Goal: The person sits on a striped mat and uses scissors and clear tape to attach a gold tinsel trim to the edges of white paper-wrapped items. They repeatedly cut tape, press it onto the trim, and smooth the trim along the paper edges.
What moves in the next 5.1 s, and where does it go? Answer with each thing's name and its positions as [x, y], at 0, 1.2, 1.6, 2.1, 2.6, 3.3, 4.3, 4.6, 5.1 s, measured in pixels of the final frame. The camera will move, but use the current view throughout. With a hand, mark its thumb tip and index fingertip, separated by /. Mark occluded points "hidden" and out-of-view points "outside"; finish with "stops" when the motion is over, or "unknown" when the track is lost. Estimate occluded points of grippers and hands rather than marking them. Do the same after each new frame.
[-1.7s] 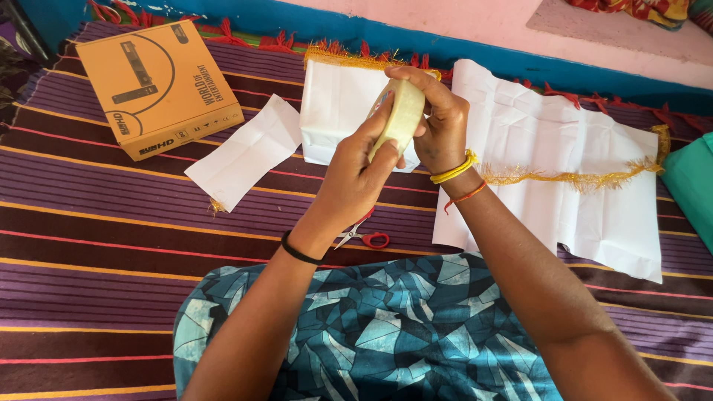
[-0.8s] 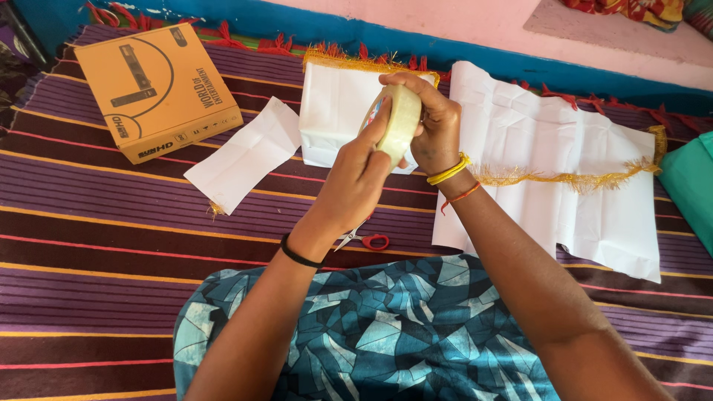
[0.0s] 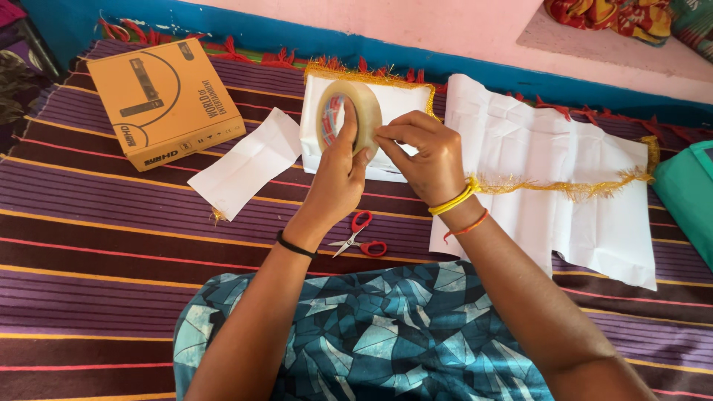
roll of clear tape: [349, 120] [328, 128] [336, 128] [336, 124] [335, 121] [330, 148] [362, 177] [361, 155] [334, 162]
left hand: [369, 150]/[347, 96] [322, 115]/[329, 99] [326, 114]/[337, 103] [331, 117]/[334, 96] [329, 120]/[324, 91] [333, 131]/[325, 137] [358, 159]/[362, 161] [377, 176]/[372, 150] [341, 174]/[341, 158]
right hand: [379, 139]/[380, 129] [371, 167]/[374, 164] [361, 166]/[367, 145] [359, 162]/[358, 154] [370, 158]/[368, 153] [368, 164]/[363, 159] [379, 142]/[385, 137] [395, 132]/[396, 131] [371, 175]/[372, 170]

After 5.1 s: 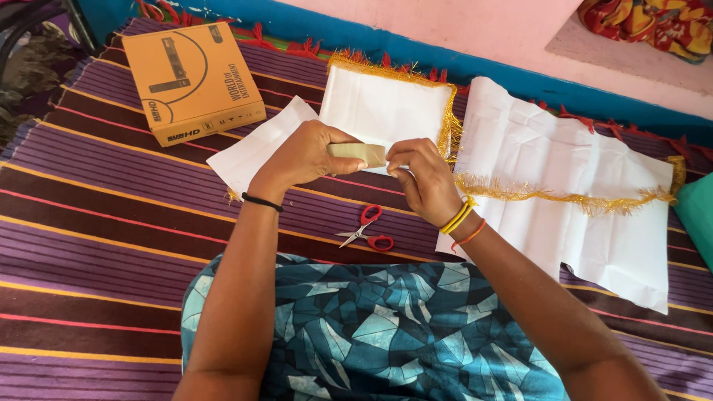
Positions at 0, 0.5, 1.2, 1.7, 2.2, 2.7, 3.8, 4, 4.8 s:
roll of clear tape: [356, 155] [358, 155] [350, 159] [351, 143] [368, 154] [354, 160] [331, 136] [329, 131] [419, 203]
left hand: [361, 167]/[363, 151] [365, 168]/[366, 153] [360, 171]/[354, 161] [363, 160]/[361, 142] [363, 135]/[376, 152] [365, 131]/[360, 144] [304, 102]/[326, 110] [298, 104]/[321, 106] [406, 154]/[411, 179]
right hand: [392, 170]/[393, 165] [403, 163]/[401, 165] [374, 154]/[389, 150] [377, 152]/[391, 149] [388, 164]/[397, 168] [392, 177]/[404, 177] [396, 180]/[407, 180] [395, 175]/[408, 173] [449, 174]/[468, 126]

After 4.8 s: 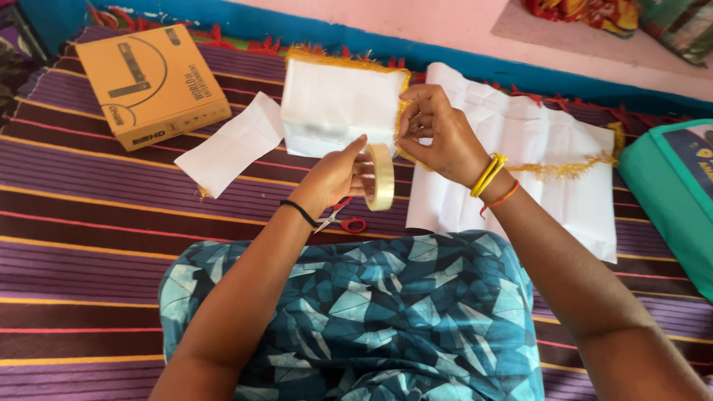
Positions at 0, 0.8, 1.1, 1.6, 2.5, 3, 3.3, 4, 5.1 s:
roll of clear tape: [379, 177] [420, 177] [402, 151] [389, 130] [384, 126] [394, 117] [397, 113] [394, 115] [393, 119]
left hand: [365, 136]/[374, 160] [432, 153]/[427, 148] [404, 114]/[406, 129] [384, 86]/[399, 117] [386, 86]/[397, 124] [387, 74]/[397, 130] [391, 72]/[398, 123] [385, 74]/[397, 130] [380, 80]/[390, 132]
right hand: [397, 145]/[405, 98] [441, 114]/[460, 71] [423, 94]/[431, 59] [399, 98]/[403, 65] [397, 97]/[402, 66] [408, 88]/[410, 55] [409, 88]/[412, 57] [401, 90]/[405, 60] [401, 91]/[412, 82]

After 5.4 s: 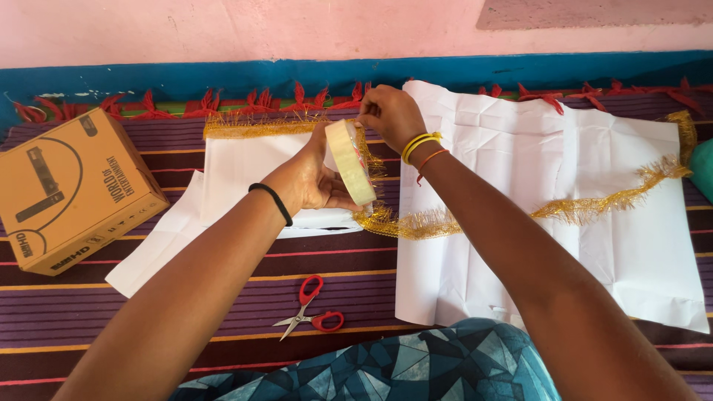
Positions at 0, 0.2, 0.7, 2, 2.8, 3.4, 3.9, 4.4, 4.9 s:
right hand: [358, 121]/[368, 115] [358, 120]/[360, 120] [354, 136]/[358, 124] [351, 141]/[356, 119] [351, 142]/[369, 109] [351, 142]/[357, 123] [348, 137]/[354, 127] [349, 141]/[363, 108] [358, 129]/[358, 123]

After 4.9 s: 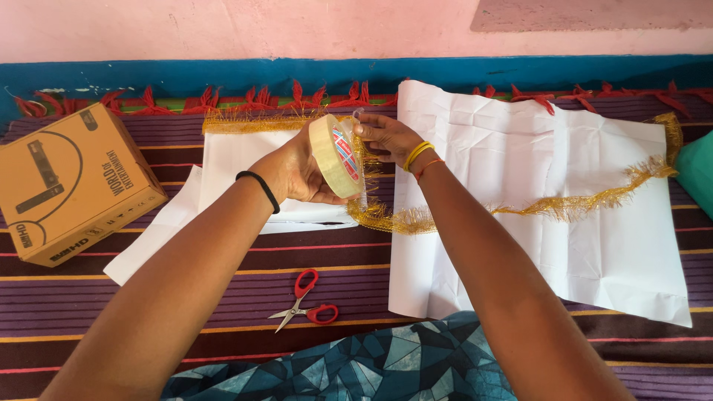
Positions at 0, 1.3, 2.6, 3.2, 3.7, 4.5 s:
roll of clear tape: [335, 156] [344, 158] [317, 151] [309, 155] stops
red-handled scissors: [301, 304] [301, 304] [301, 304] [295, 312] [347, 259] [380, 182]
gold tinsel trim: [408, 223] [392, 220] [405, 214] stops
left hand: [321, 113]/[354, 169] [337, 130]/[318, 164] [302, 140]/[299, 138] [289, 154]/[288, 145] [293, 149]/[292, 149] [282, 146]/[287, 148]
right hand: [357, 125]/[357, 120] [355, 140]/[358, 135] [359, 178]/[360, 174] [318, 327]/[298, 297] [363, 275]/[358, 271] [375, 171]/[373, 210]

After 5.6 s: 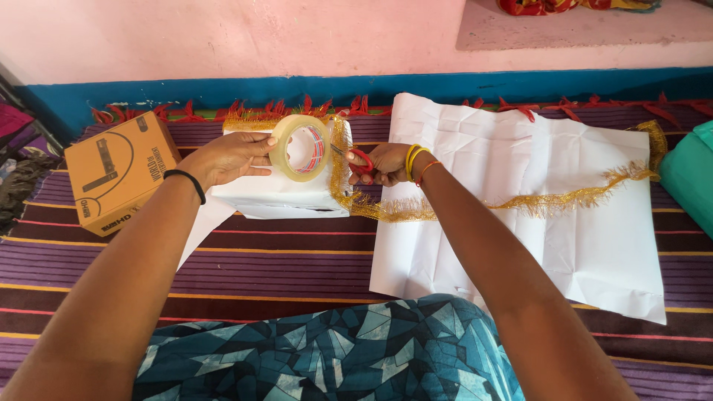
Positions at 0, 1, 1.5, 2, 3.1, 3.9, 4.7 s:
roll of clear tape: [300, 148] [299, 160] [301, 158] [296, 158] [300, 164] [296, 165] [272, 163]
left hand: [275, 140]/[286, 145] [269, 164]/[283, 161] [273, 165]/[287, 161] [265, 165]/[280, 160] [275, 177]/[288, 170] [269, 179]/[284, 168] [249, 179]/[257, 163]
right hand: [348, 161]/[353, 183] [350, 159]/[359, 195] [347, 154]/[358, 191] [350, 159]/[356, 196] [353, 172]/[366, 185] [359, 178]/[358, 194] [349, 168]/[363, 197]

